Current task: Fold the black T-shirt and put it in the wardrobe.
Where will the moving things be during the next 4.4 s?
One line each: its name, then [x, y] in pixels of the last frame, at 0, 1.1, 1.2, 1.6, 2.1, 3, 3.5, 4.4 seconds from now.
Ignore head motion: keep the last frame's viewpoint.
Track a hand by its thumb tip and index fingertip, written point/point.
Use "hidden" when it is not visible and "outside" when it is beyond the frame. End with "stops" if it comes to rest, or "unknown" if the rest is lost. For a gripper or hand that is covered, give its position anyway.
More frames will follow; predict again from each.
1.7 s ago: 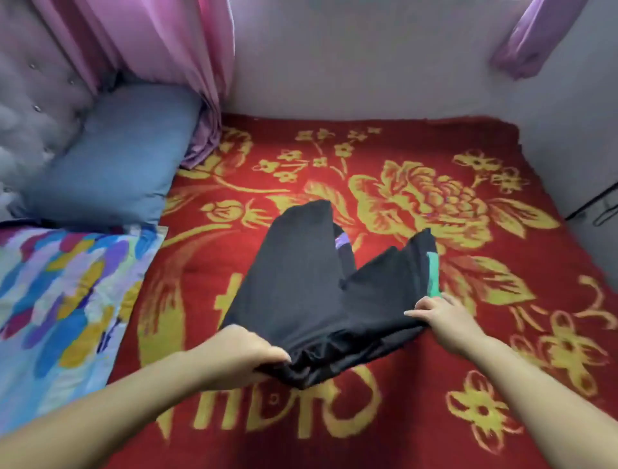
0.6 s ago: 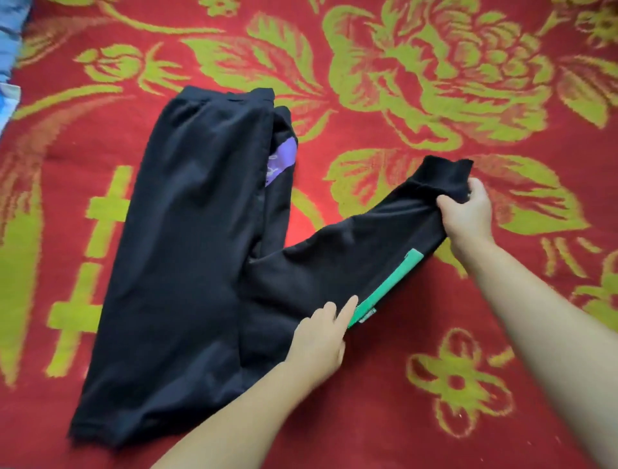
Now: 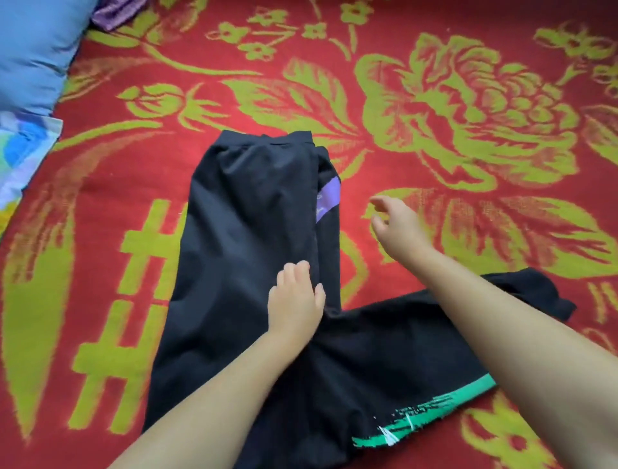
black long-sleeved T-shirt with green print: [266, 314] [264, 306] [262, 308] [278, 310] [290, 331] [259, 291] [254, 330] [262, 278]
left hand: [321, 283]/[307, 270] [327, 351]/[309, 309] [328, 352]/[309, 317] [361, 468]/[351, 391] [330, 445]/[364, 386] [148, 420]/[196, 403] [162, 458]/[192, 461] [207, 406]/[227, 342]
right hand: [376, 216]/[372, 199] [327, 241]/[327, 219] [398, 244]/[409, 218] [505, 312]/[511, 316] [549, 258]/[565, 255] outside/[277, 426] outside/[253, 459] [294, 389]/[266, 336]

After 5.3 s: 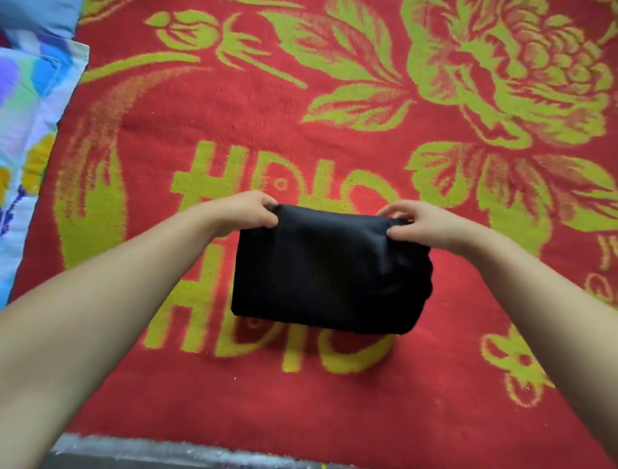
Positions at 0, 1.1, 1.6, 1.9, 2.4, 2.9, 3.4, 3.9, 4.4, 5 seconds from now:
black long-sleeved T-shirt with green print: [330, 271] [327, 263] [330, 244] [346, 213] [530, 100] [378, 182] outside hidden hidden outside
left hand: [271, 226]/[279, 230] [279, 330]/[303, 271] [275, 258]/[310, 222] [283, 180]/[325, 122] outside unknown
right hand: [388, 234]/[373, 222] [345, 346]/[338, 285] [371, 270]/[343, 228] [416, 195]/[380, 141] outside unknown

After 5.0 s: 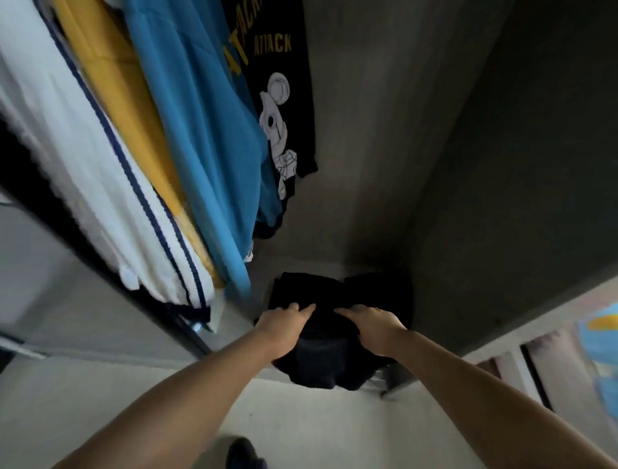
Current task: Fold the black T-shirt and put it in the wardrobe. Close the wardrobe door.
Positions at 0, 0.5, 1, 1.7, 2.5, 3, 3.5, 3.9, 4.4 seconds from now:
black long-sleeved T-shirt with green print: [326, 348] [318, 264] [311, 288] [319, 288] [319, 288] [319, 288] hidden hidden hidden
grey sliding wardrobe door: [63, 285] [63, 285] [63, 285] [63, 285] [63, 285] [63, 285] outside outside outside
left hand: [289, 321]/[315, 297] [297, 258]/[308, 233] [288, 310]/[304, 292] [308, 269]/[312, 257] [219, 170]/[236, 154] outside outside outside outside
right hand: [357, 322]/[332, 302] [322, 263]/[322, 237] [318, 314]/[311, 291] [333, 260]/[336, 262] [256, 188]/[265, 207] [13, 129]/[36, 144] outside outside [104, 75]/[124, 102]

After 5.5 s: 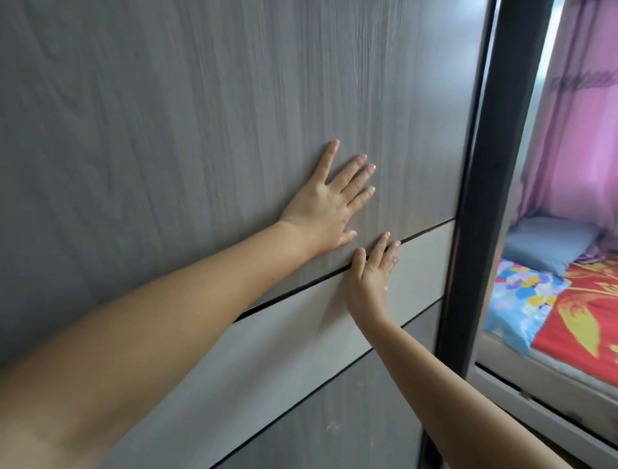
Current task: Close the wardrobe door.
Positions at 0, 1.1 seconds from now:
grey sliding wardrobe door: [261, 222] [364, 187]
left hand: [361, 228]/[378, 178] [431, 208]/[448, 164]
right hand: [361, 248]/[388, 231] [416, 226]/[437, 211]

